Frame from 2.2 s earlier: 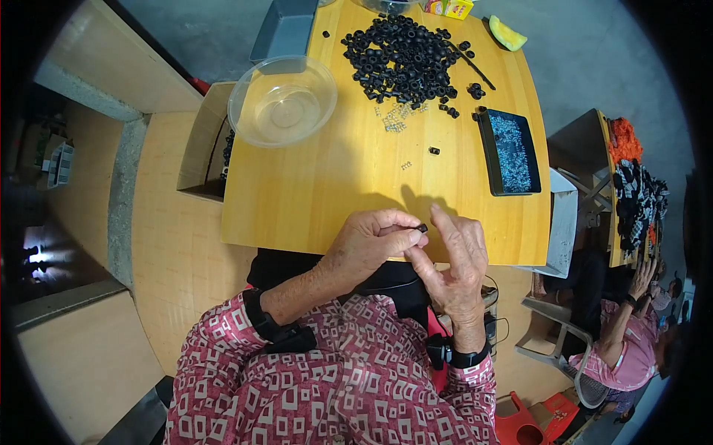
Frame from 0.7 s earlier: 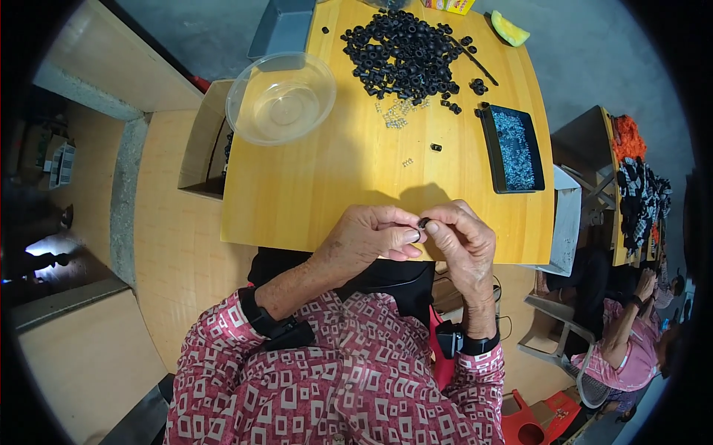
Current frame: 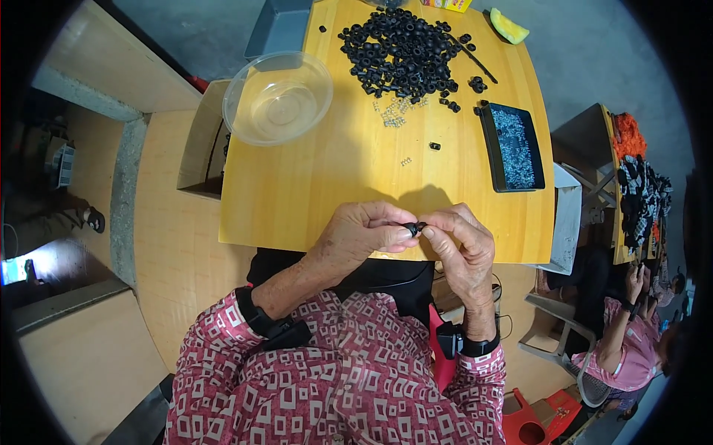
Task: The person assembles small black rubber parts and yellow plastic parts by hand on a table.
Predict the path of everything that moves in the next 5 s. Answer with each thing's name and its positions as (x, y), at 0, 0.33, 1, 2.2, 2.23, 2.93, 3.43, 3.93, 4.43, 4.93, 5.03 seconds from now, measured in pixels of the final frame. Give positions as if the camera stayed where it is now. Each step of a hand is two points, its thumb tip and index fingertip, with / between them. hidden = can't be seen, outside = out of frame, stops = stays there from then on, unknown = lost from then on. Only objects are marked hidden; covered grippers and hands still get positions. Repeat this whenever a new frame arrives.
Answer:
black ring-shaped housing: (410, 229) (408, 228) (414, 221) (408, 226) (407, 227) (411, 228) (397, 218) hidden hidden hidden hidden
left hand: (407, 234)/(413, 223) (405, 229)/(411, 221) (407, 221)/(413, 219) (401, 220)/(404, 221) (401, 219)/(405, 221) (405, 220)/(407, 220) (387, 169)/(421, 174) (416, 209)/(417, 209) (414, 203)/(416, 204) (409, 172)/(426, 168) (409, 173)/(426, 165)
right hand: (425, 232)/(425, 221) (421, 234)/(420, 219) (411, 235)/(422, 206) (402, 232)/(419, 218) (403, 232)/(419, 218) (406, 233)/(423, 224) (387, 223)/(405, 217) (413, 220)/(426, 209) (411, 219)/(427, 208) (395, 221)/(406, 204) (394, 221)/(403, 203)

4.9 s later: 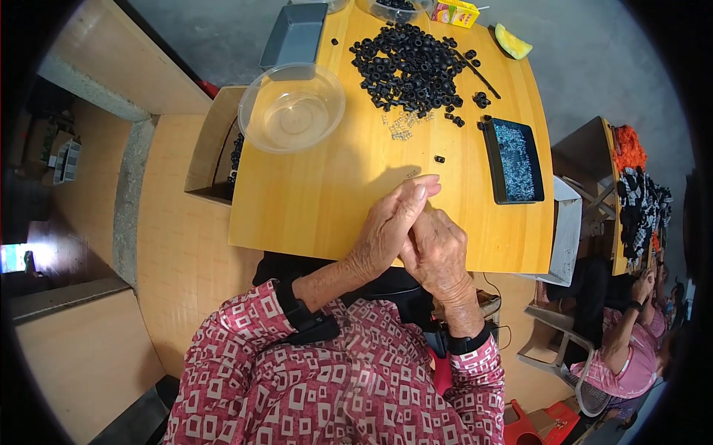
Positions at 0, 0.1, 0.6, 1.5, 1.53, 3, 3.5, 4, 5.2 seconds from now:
black ring-shaped housing: hidden hidden (415, 213) (412, 222) (412, 221) (408, 228) (403, 224) (405, 223) (411, 224)
small black plunger insert: hidden hidden (420, 213) (437, 210) (439, 209) (444, 210) (444, 210) (441, 218) (427, 225)
left hand: (415, 184)/(431, 180) (416, 184)/(431, 178) (411, 220)/(414, 208) (407, 222)/(414, 212) (407, 223)/(414, 213) (404, 235)/(409, 220) (396, 228)/(401, 216) (399, 226)/(406, 215) (404, 226)/(412, 214)
right hand: (401, 229)/(411, 214) (399, 230)/(408, 213) (412, 222)/(425, 208) (435, 219)/(436, 204) (438, 216)/(439, 202) (420, 241)/(425, 229) (462, 219)/(465, 207) (439, 225)/(444, 218) (429, 233)/(434, 227)

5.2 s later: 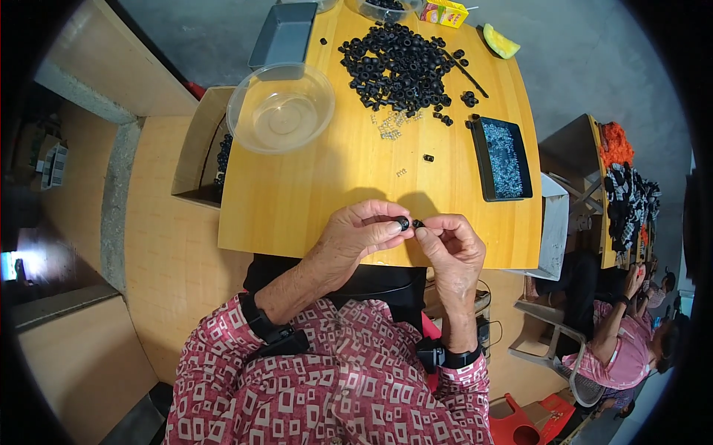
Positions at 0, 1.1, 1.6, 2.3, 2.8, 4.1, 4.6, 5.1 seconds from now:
black ring-shaped housing: (401, 222) (401, 223) (403, 225) (406, 226) (405, 225) hidden (409, 235) (408, 236)
left hand: (395, 225)/(402, 212) (393, 225)/(400, 213) (396, 228)/(402, 216) (399, 227)/(404, 218) (401, 225)/(405, 222) (404, 228)/(408, 232) (403, 242)/(405, 241) (404, 242)/(405, 244)
right hand: (419, 232)/(424, 225) (419, 227)/(422, 215) (416, 230)/(418, 219) (415, 238)/(411, 218) (404, 239)/(416, 205) (398, 240)/(412, 214) (404, 240)/(416, 225) (403, 243)/(419, 238)

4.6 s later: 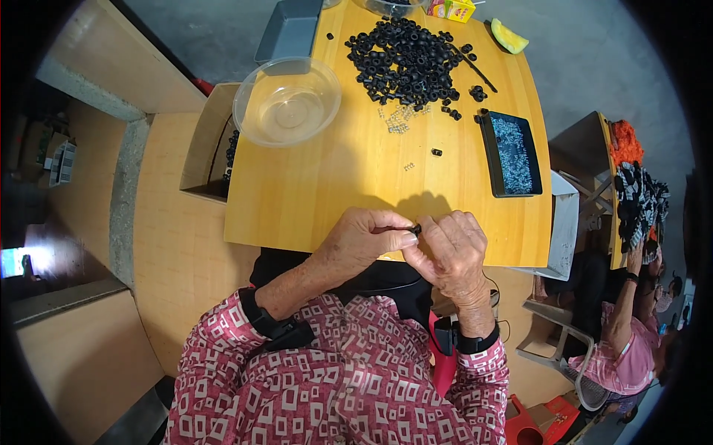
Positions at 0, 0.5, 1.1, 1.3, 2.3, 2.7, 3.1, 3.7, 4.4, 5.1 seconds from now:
black ring-shaped housing: (416, 230) (415, 232) hidden hidden (414, 215) (381, 216) (380, 215) (190, 137) hidden hidden
left hand: (410, 237)/(412, 237) (411, 238)/(412, 240) (408, 188)/(426, 192) (405, 184)/(426, 189) (400, 200)/(408, 190) (371, 216)/(376, 198) (354, 210)/(361, 194) (187, 144)/(183, 128) (297, 197)/(308, 188) (339, 213)/(348, 208)
right hand: (411, 236)/(423, 221) (410, 238)/(426, 234) (392, 231)/(402, 220) (388, 232)/(397, 216) (403, 218)/(421, 222) (382, 219)/(392, 205) (376, 219)/(386, 203) (384, 208)/(379, 185) (459, 165)/(462, 152) (435, 127)/(436, 114)

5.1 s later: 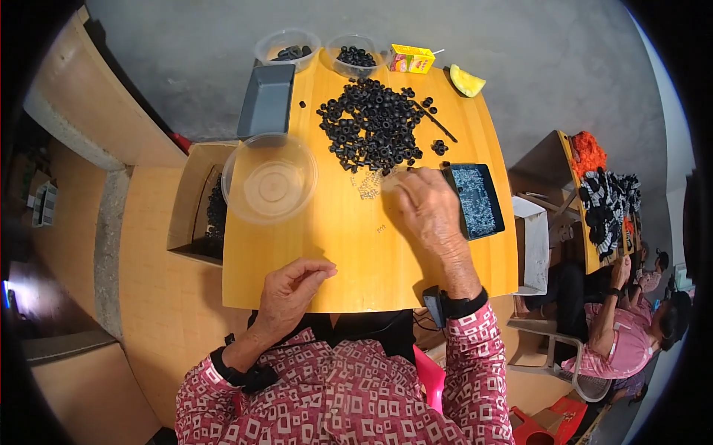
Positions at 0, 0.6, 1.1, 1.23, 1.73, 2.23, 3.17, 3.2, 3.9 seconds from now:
black ring-shaped housing: hidden hidden hidden hidden hidden hidden (358, 262) (359, 263) (374, 279)
small metal spring: (380, 229) (380, 229) (380, 229) (380, 229) (380, 229) (380, 229) (383, 259) (383, 260) (394, 277)
left hand: (324, 275)/(331, 269) (325, 276)/(332, 270) (327, 276)/(333, 269) (330, 277)/(336, 271) (329, 272)/(336, 265) (333, 260)/(336, 252) (348, 266)/(354, 253) (350, 267)/(357, 254) (370, 282)/(377, 270)
right hand: (402, 188)/(401, 177) (422, 178)/(424, 169) (395, 154)/(393, 138) (379, 157)/(374, 141) (377, 161)/(377, 153) (347, 271)/(345, 255) (391, 262)/(394, 258) (391, 264)/(395, 260) (400, 281)/(404, 278)

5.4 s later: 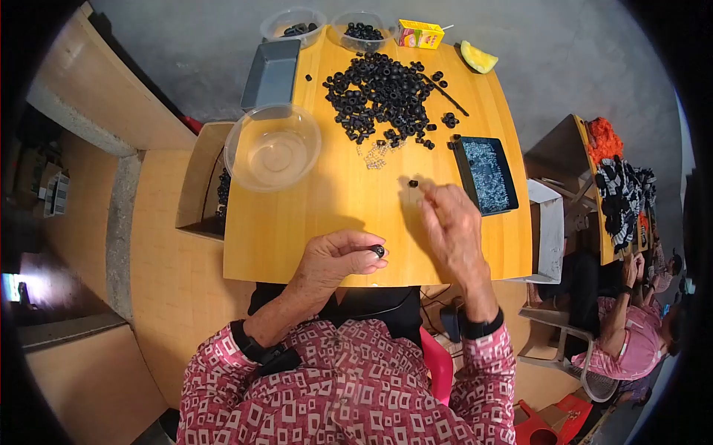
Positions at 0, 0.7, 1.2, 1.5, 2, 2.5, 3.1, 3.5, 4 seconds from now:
black ring-shaped housing: (378, 251) (379, 228) (384, 238) (360, 230) (391, 248) (390, 261) (388, 260) (392, 264) (396, 256)
small black plunger insert: (413, 182) (388, 236) (393, 247) (376, 244) (418, 252) (402, 261) (394, 261) hidden hidden
small metal spring: (380, 251) hidden hidden hidden (395, 248) hidden hidden hidden hidden
left hand: (373, 258)/(378, 245) (376, 232)/(377, 219) (379, 245)/(379, 229) (360, 239)/(359, 222) (386, 252)/(389, 239) (386, 268)/(391, 255) (385, 265)/(391, 252) (387, 267)/(394, 262) (390, 258)/(395, 254)
right hand: (423, 209)/(424, 194) (392, 243)/(395, 231) (395, 255)/(397, 243) (378, 258)/(384, 243) (415, 260)/(421, 248) (407, 269)/(409, 255) (399, 270)/(397, 248) (394, 278)/(395, 251) (387, 270)/(402, 240)

